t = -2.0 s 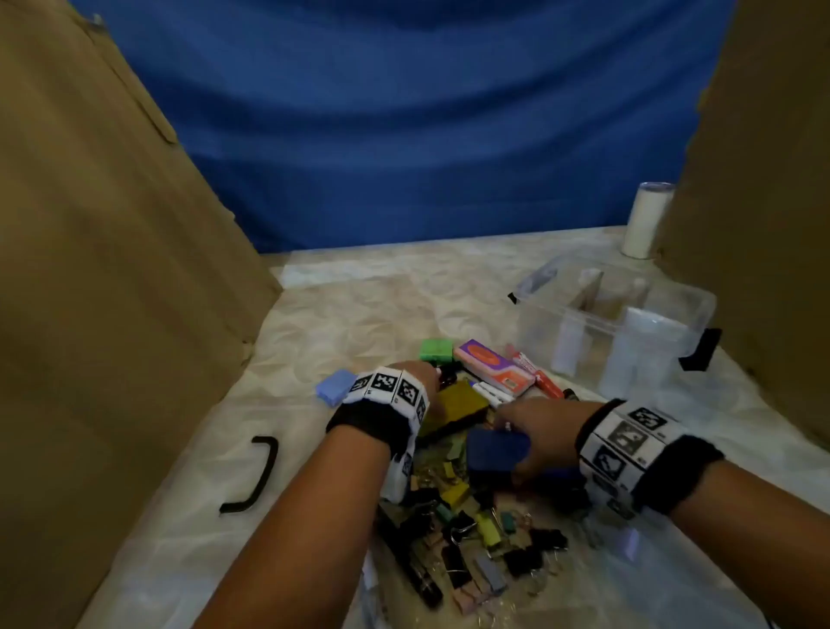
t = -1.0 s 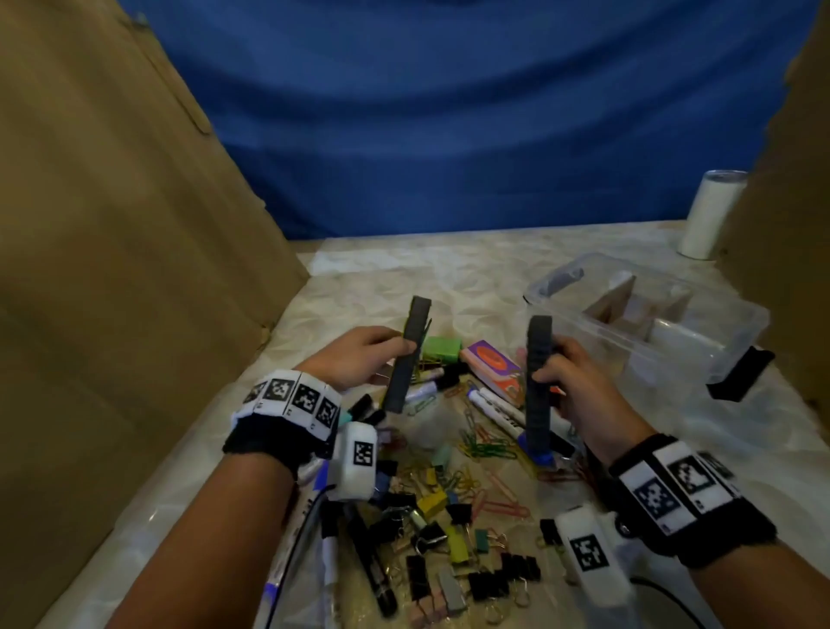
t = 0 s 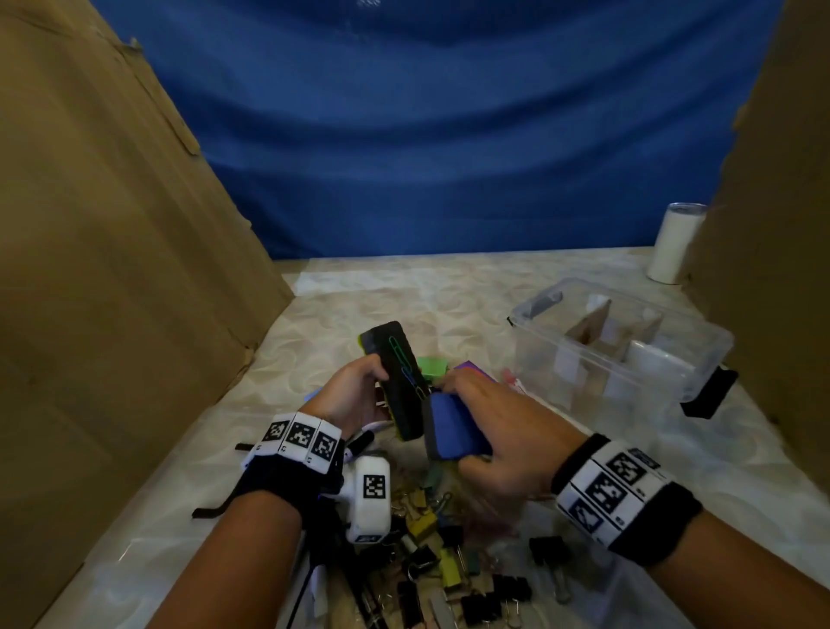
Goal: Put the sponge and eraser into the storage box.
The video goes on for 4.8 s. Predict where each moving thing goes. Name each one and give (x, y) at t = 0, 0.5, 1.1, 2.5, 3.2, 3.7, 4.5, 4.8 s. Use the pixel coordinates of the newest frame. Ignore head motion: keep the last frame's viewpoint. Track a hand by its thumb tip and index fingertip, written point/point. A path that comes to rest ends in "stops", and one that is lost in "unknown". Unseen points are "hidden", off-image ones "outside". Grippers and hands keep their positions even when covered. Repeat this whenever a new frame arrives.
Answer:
blue sponge eraser: (453, 425) (443, 416) (470, 384) (419, 398) (414, 392) (414, 395) (431, 396) (435, 397)
yellow sponge eraser: (397, 379) (407, 376) (402, 383) (387, 393) (379, 373) (384, 382) (405, 394) (409, 399)
pink and purple eraser: (475, 370) (475, 370) (475, 370) (475, 370) (475, 370) (474, 379) (463, 361) (442, 365)
left hand: (388, 376)/(413, 369) (399, 382)/(419, 380) (405, 381)/(412, 363) (417, 388)/(422, 381) (420, 385)/(426, 375) (417, 385)/(419, 379) (438, 375)/(431, 357) (436, 369)/(431, 341)
right hand: (448, 455)/(437, 402) (444, 450)/(433, 392) (458, 422)/(462, 357) (486, 455)/(474, 436) (437, 418)/(417, 382) (476, 397)/(482, 385) (464, 365)/(454, 336) (449, 392)/(436, 342)

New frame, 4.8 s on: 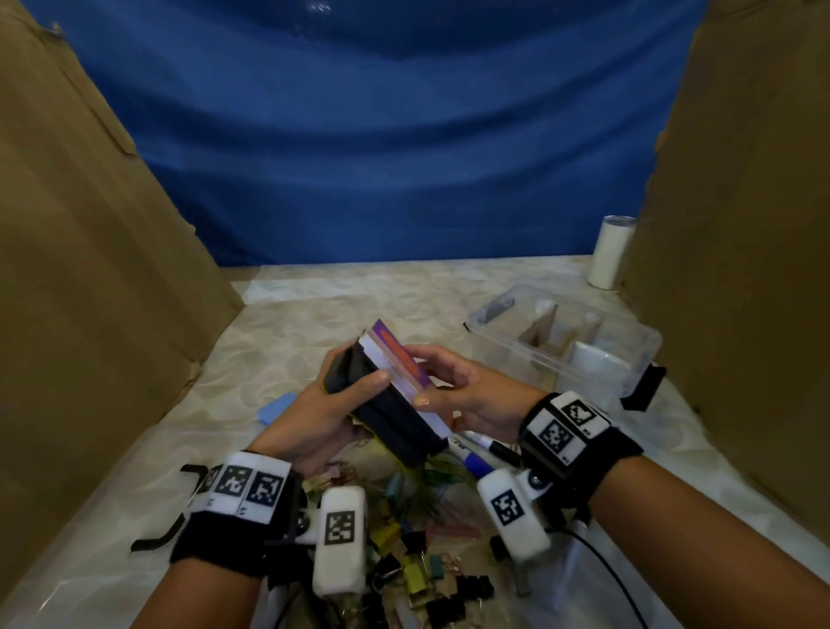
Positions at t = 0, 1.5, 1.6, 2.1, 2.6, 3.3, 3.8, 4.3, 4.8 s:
blue sponge eraser: (396, 406) (451, 313) (451, 308) (457, 277) (511, 273) (519, 306) (518, 321) hidden hidden
yellow sponge eraser: (370, 409) (444, 294) (445, 290) (455, 256) (499, 265) (511, 296) hidden hidden hidden
pink and purple eraser: (402, 374) (460, 338) (462, 333) (471, 296) (527, 292) (536, 315) hidden hidden hidden
left hand: (397, 378)/(390, 350) (486, 348)/(424, 289) (487, 345)/(423, 285) (451, 244)/(407, 252) (514, 274)/(471, 272) (532, 324)/(499, 296) (523, 323)/(501, 322) (513, 320)/(493, 341) (505, 313)/(505, 317)
right hand: (409, 399)/(396, 351) (472, 349)/(464, 286) (480, 335)/(470, 280) (491, 302)/(481, 255) (548, 279)/(521, 255) (542, 323)/(522, 286) (533, 320)/(519, 303) (528, 329)/(531, 330) (522, 309)/(518, 311)

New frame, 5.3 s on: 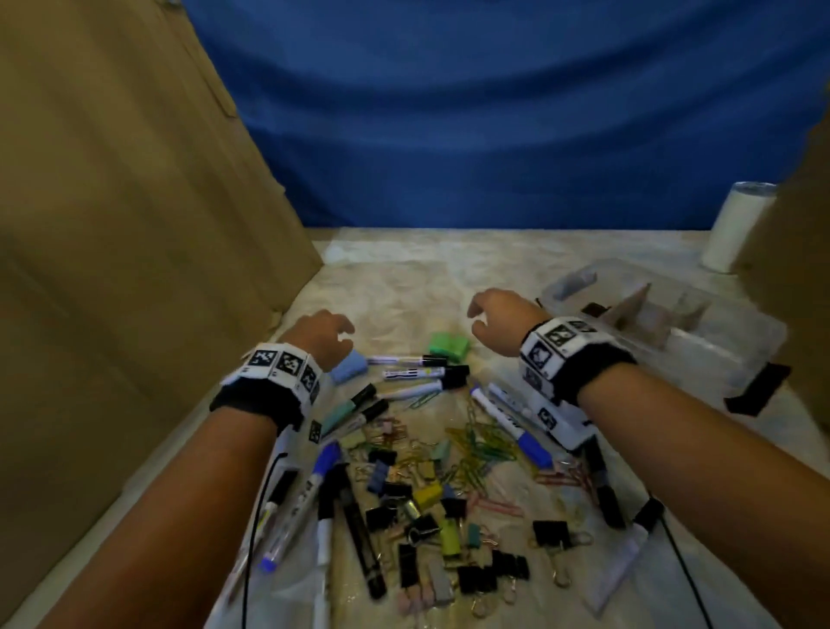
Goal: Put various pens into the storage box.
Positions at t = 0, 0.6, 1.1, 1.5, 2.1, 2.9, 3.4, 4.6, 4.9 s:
small green eraser: (449, 345) (441, 348) (512, 269) (594, 255) (566, 336) stops
small light blue eraser: (348, 367) (358, 352) (367, 339) (416, 335) (440, 336) (590, 252) hidden (596, 306) (596, 306)
black marker: (600, 482) (600, 482) (600, 482) (600, 482) (600, 482) (600, 482) (600, 482) (612, 475) (619, 409)
blue-capped and black-capped marker pair: (519, 425) (519, 425) (519, 425) (519, 425) (519, 425) (519, 425) (519, 425) (540, 415) (548, 424)
left hand: (347, 337)/(350, 327) (358, 366)/(356, 352) (379, 345)/(366, 330) (434, 327)/(413, 321) (449, 346)/(442, 320) (596, 289)/(567, 235) (548, 316)/(572, 287) (519, 394)/(535, 391) (532, 411)/(540, 406)
right hand: (476, 320)/(471, 313) (469, 361)/(458, 339) (509, 266)/(508, 252) (582, 264)/(604, 247) (570, 306)/(572, 307) (586, 271)/(606, 261) (594, 320)/(594, 312) (580, 440)/(607, 451) (599, 395)/(605, 382)

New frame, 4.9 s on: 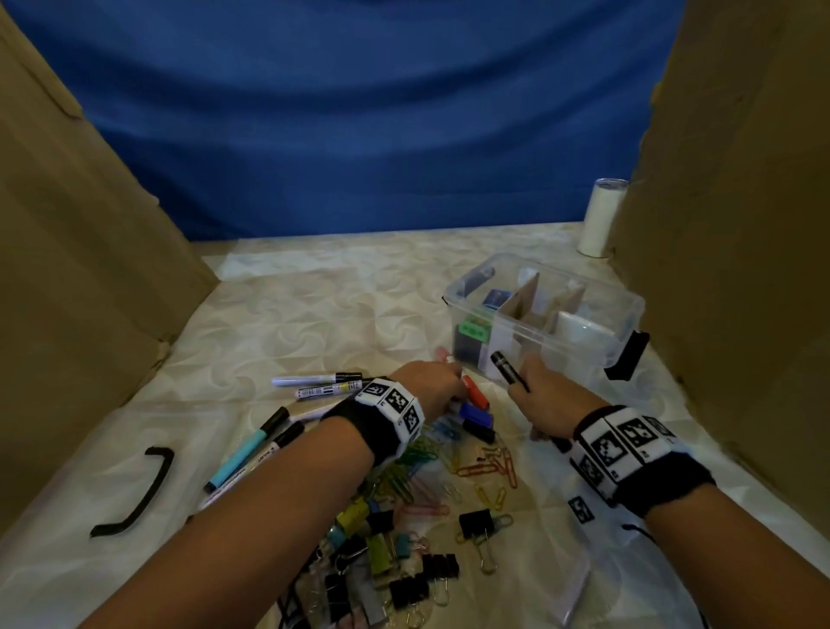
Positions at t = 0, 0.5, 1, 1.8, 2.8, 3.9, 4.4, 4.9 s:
clear plastic storage box: (542, 324) (542, 324) (542, 324) (542, 324) (488, 347) (470, 335) stops
black marker: (525, 392) (459, 360) (455, 331) (532, 310) hidden hidden hidden hidden
red marker: (472, 389) (457, 355) (441, 317) hidden hidden hidden hidden hidden
blue-capped and black-capped marker pair: (467, 416) (409, 377) (382, 362) (403, 358) (467, 292) hidden hidden hidden
white marker with black cap: (573, 586) (573, 586) (573, 586) (573, 586) (573, 586) (573, 586) (602, 600) (535, 536)
pair of white markers with black caps: (324, 398) (324, 398) (324, 398) hidden hidden (353, 400) (360, 398) (350, 389)
left hand: (450, 407)/(457, 400) (397, 372)/(410, 366) (375, 366)/(379, 355) (396, 367)/(396, 360) (465, 298)/(451, 299) (333, 376)/(331, 381) (358, 394)/(323, 401) (328, 376)/(316, 379)
right hand: (507, 382)/(511, 368) (461, 370)/(468, 365) (464, 346)/(466, 332) (540, 307)/(520, 296) (552, 301)/(563, 286) (508, 507)/(502, 482) (567, 521)/(600, 483) (502, 421)/(504, 421)

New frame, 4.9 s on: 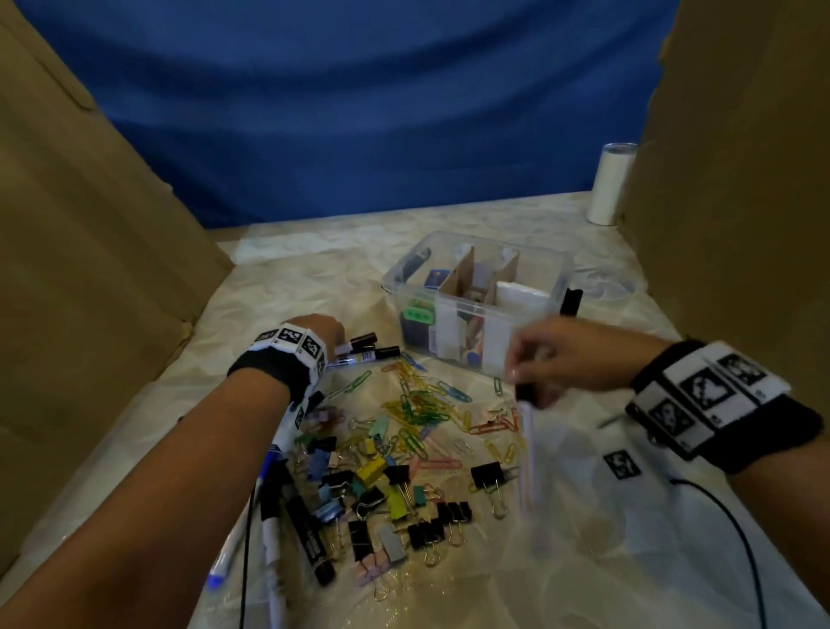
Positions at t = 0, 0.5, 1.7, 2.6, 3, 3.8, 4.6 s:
white marker with black cap: (527, 444) (475, 264) hidden hidden hidden hidden hidden
pair of white markers with black caps: (363, 355) (367, 353) (400, 252) (452, 267) hidden hidden hidden
slim white marker with black cap: (357, 342) (357, 342) (357, 342) (357, 342) (357, 342) (334, 354) (487, 244)
teal and white marker pair: hidden hidden hidden hidden (279, 417) (284, 385) (289, 409)
left hand: (342, 346)/(331, 350) (351, 346)/(335, 355) (389, 242)/(359, 247) (446, 270)/(445, 261) (282, 360)/(280, 353) (283, 383)/(267, 381) (270, 437)/(248, 431)
right hand: (507, 375)/(510, 376) (482, 228)/(494, 204) (548, 287)/(562, 263) (545, 286)/(559, 261) (487, 287)/(499, 244) (353, 357)/(346, 344) (502, 213)/(517, 205)

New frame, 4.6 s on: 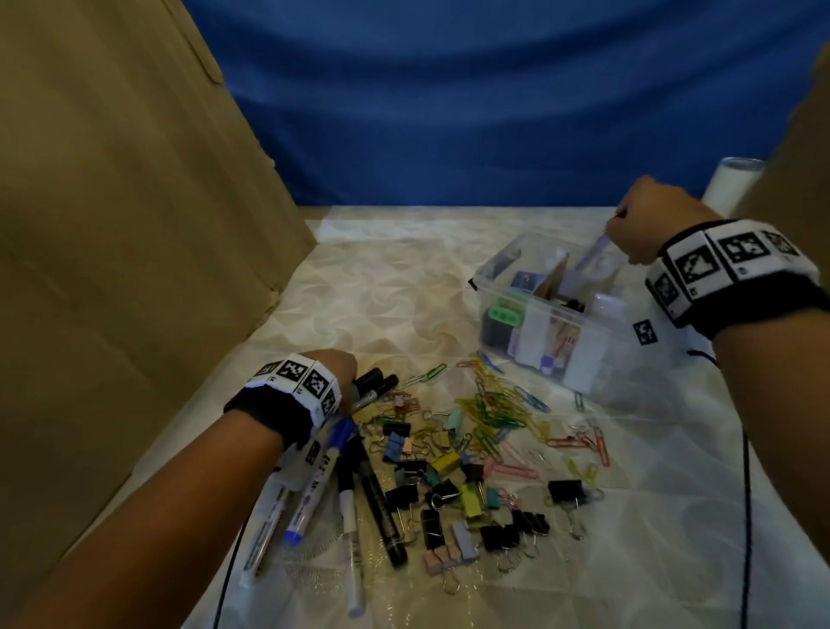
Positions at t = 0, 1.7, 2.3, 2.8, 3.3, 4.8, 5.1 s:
clear plastic storage box: (560, 315) (630, 316) (577, 317) stops
teal and white marker pair: (367, 388) (612, 268) hidden hidden hidden hidden hidden
black and white marker pair: (366, 512) (366, 512) (366, 512) (369, 519) (364, 518) (520, 294) (593, 242)
blue marker and thin pen pair: (302, 493) (302, 493) (302, 493) (302, 492) (321, 486) (333, 443) (328, 410)
left hand: (345, 412)/(326, 403) (574, 280)/(566, 269) (419, 310)/(411, 312) (315, 447)/(281, 449) (321, 463)/(295, 460) (345, 453)/(314, 451) (339, 425)/(319, 428)
right hand: (622, 221)/(637, 214) (648, 313)/(674, 286) (645, 323)/(666, 272) (363, 470)/(383, 475) (351, 466)/(377, 469) (504, 280)/(516, 271) (595, 221)/(620, 212)

